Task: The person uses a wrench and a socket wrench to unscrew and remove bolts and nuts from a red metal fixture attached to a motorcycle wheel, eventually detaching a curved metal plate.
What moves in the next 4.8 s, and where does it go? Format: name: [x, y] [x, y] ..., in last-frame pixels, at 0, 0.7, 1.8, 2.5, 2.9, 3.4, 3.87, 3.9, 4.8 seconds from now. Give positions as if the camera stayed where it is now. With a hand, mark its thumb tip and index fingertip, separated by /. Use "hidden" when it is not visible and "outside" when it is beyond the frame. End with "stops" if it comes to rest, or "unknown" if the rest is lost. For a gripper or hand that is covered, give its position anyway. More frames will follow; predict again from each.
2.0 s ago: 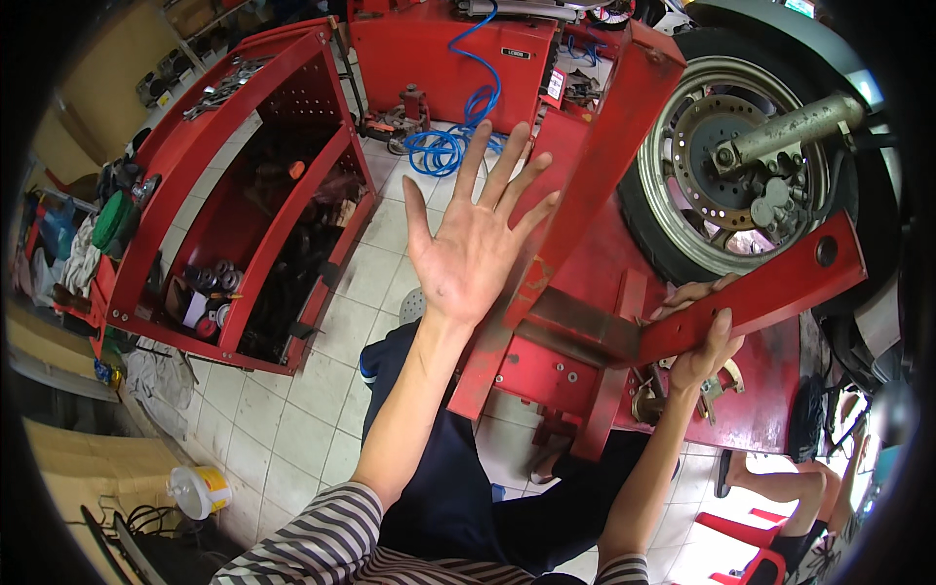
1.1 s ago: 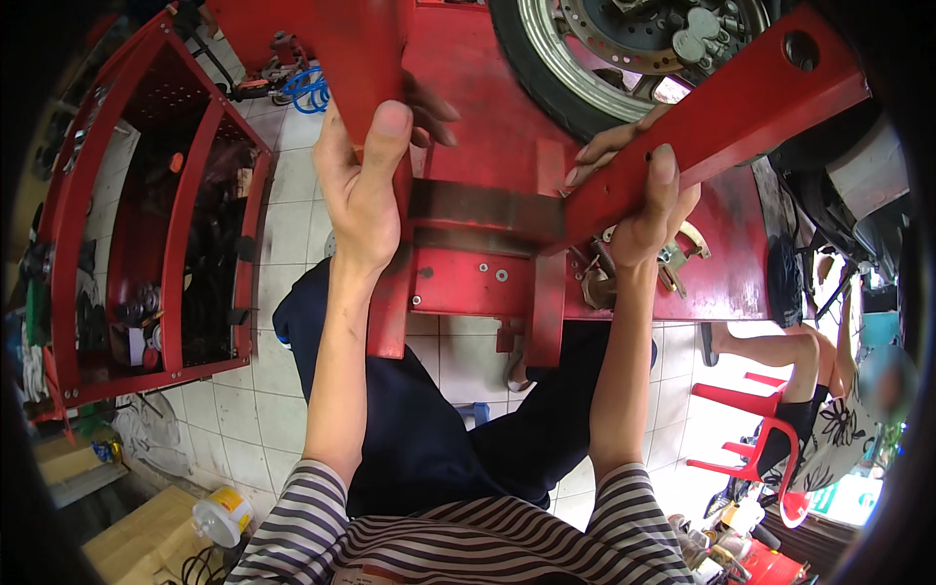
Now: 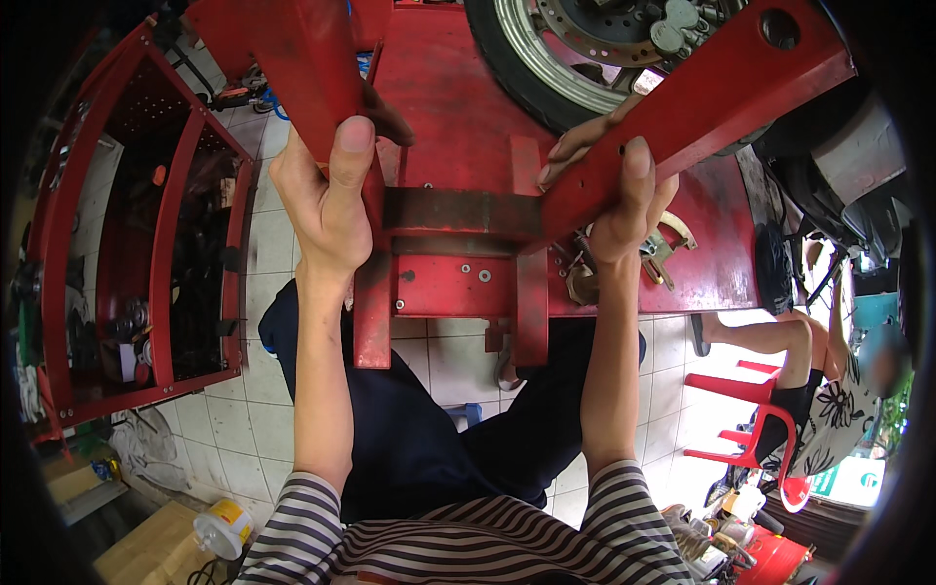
left hand: [348, 115]/[371, 105] [368, 115]/[375, 83] [370, 126]/[375, 106] [356, 144]/[376, 132] [379, 163]/[317, 85] unknown
right hand: [622, 140]/[601, 117] [592, 126]/[589, 107] [645, 159]/[676, 101] [708, 95]/[710, 18] [697, 79]/[679, 30] [701, 77]/[697, 12] unknown

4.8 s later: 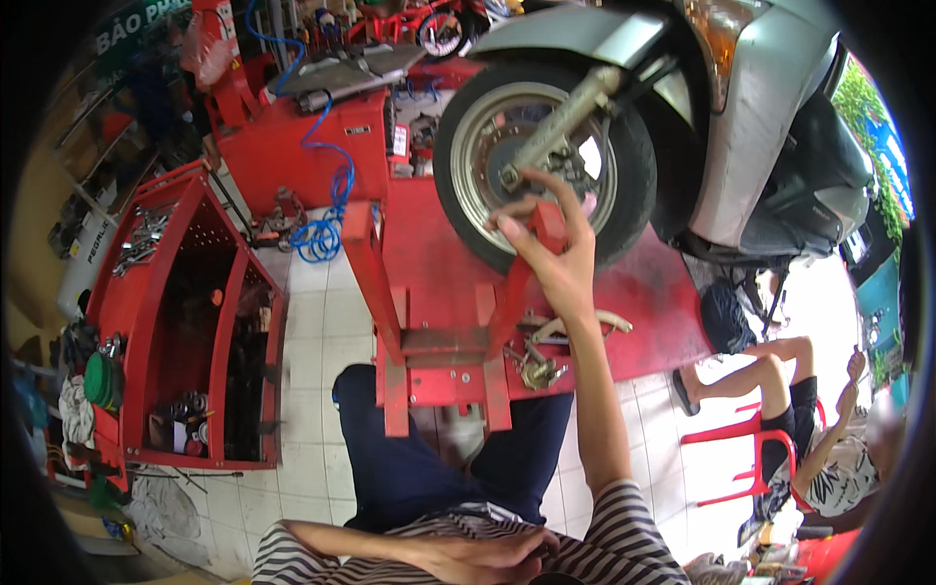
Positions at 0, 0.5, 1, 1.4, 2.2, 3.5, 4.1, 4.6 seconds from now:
large brass threaded bolt with flanged head: [535, 355] [535, 355] [535, 355] [560, 360] [608, 360] [594, 237] stops
left hand: [535, 571]/[560, 540] [501, 438]/[504, 433] [538, 421]/[538, 411] [552, 383]/[546, 376] [603, 363]/[600, 357] [552, 255]/[532, 205] [593, 255]/[571, 189] [591, 248]/[563, 189]
right hand: [503, 227]/[529, 172] [567, 368]/[585, 341] [547, 390]/[565, 364] [564, 386]/[582, 362] [605, 393]/[636, 361] [638, 221]/[599, 233] [638, 201]/[595, 233] [620, 252]/[603, 251]

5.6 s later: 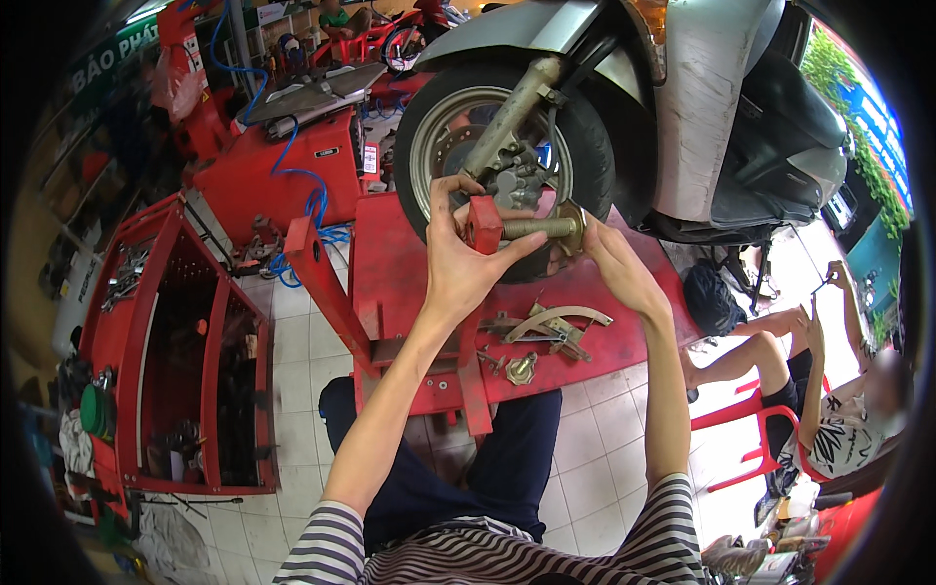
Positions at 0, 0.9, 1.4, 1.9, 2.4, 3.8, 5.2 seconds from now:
red metal U-shaped stand: [424, 351] [414, 351] stops
left hand: [536, 236]/[484, 192] [529, 237]/[477, 191] [532, 234]/[478, 194] [532, 241]/[487, 180] [529, 246]/[506, 196] [522, 257]/[511, 233] [517, 261]/[503, 241]
right hand: [568, 246]/[552, 218] [567, 250]/[558, 202] [577, 226]/[561, 195] [575, 231]/[570, 183] [575, 233]/[562, 194] [578, 221]/[579, 173] [589, 224]/[568, 196]

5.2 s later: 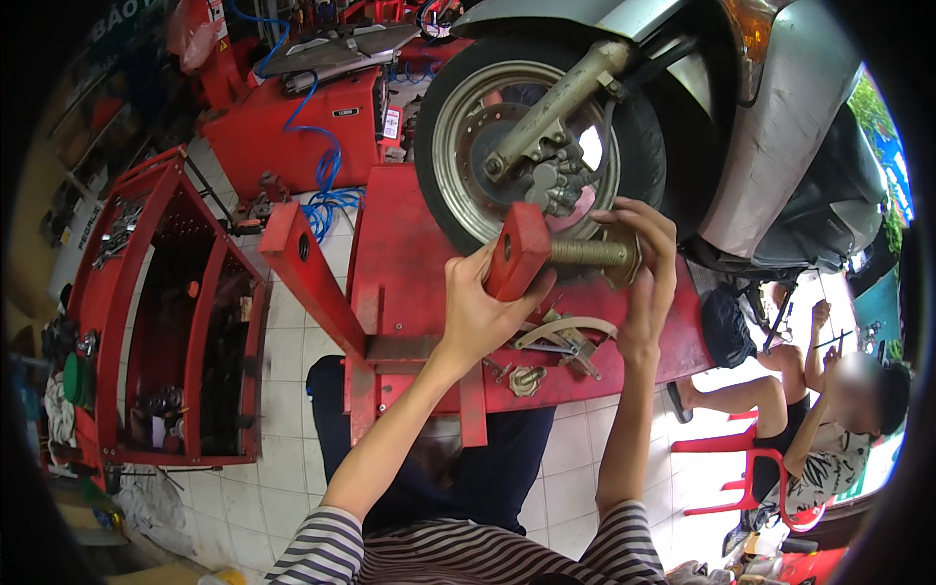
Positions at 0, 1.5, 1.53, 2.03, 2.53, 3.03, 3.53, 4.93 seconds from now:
right hand: [647, 255]/[623, 211] [630, 211]/[599, 222] [625, 202]/[591, 224] [617, 204]/[595, 242] [615, 193]/[594, 235] [600, 210]/[587, 233] [609, 208]/[589, 221] [589, 207]/[570, 255]

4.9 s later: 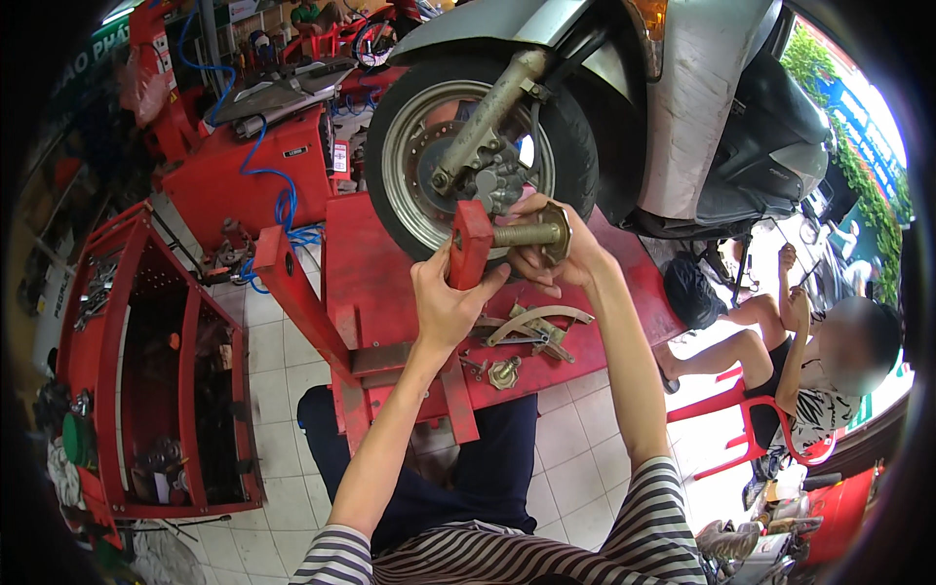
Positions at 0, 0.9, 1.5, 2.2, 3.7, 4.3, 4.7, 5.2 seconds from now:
red metal U-shaped stand: [392, 360] [393, 361] [396, 362] [408, 357] [405, 367] [430, 367] [399, 357] [383, 360]
large brass threaded bolt with flanged head: [529, 234] [532, 231] [526, 230] [507, 232] [497, 228] [489, 228] [537, 233] [527, 233]
left hand: [501, 266]/[486, 256] [507, 268]/[487, 248] [499, 266]/[479, 249] [489, 264]/[473, 250] [484, 264]/[472, 246] [484, 266]/[463, 253] [510, 269]/[489, 245] [511, 270]/[489, 239]
right hand: [528, 201]/[518, 247] [565, 201]/[536, 204] [509, 203]/[499, 234] [530, 212]/[523, 202] [529, 186]/[506, 192] [527, 190]/[523, 212] [557, 197]/[534, 222] [556, 167]/[523, 217]

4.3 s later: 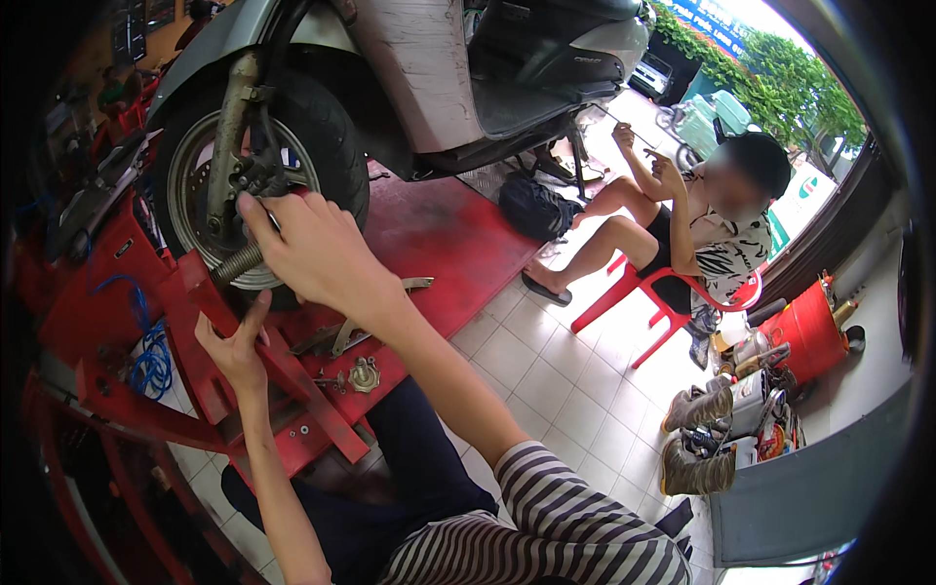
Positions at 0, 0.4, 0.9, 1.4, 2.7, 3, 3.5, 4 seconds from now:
red metal U-shaped stand: [263, 414] [237, 416] [228, 425] stops
large brass threaded bolt with flanged head: [240, 262] [282, 242] [271, 249] stops
left hand: [264, 296]/[243, 292] [283, 287]/[261, 272] [283, 289]/[257, 267] [281, 291]/[261, 286] [280, 288]/[257, 271] stops
right hand: [252, 207]/[273, 226] [282, 198]/[278, 232] [262, 172]/[268, 233] [261, 205]/[270, 239] [299, 270]/[283, 207] [293, 237]/[283, 212] [295, 240]/[278, 203] [288, 249]/[282, 182]

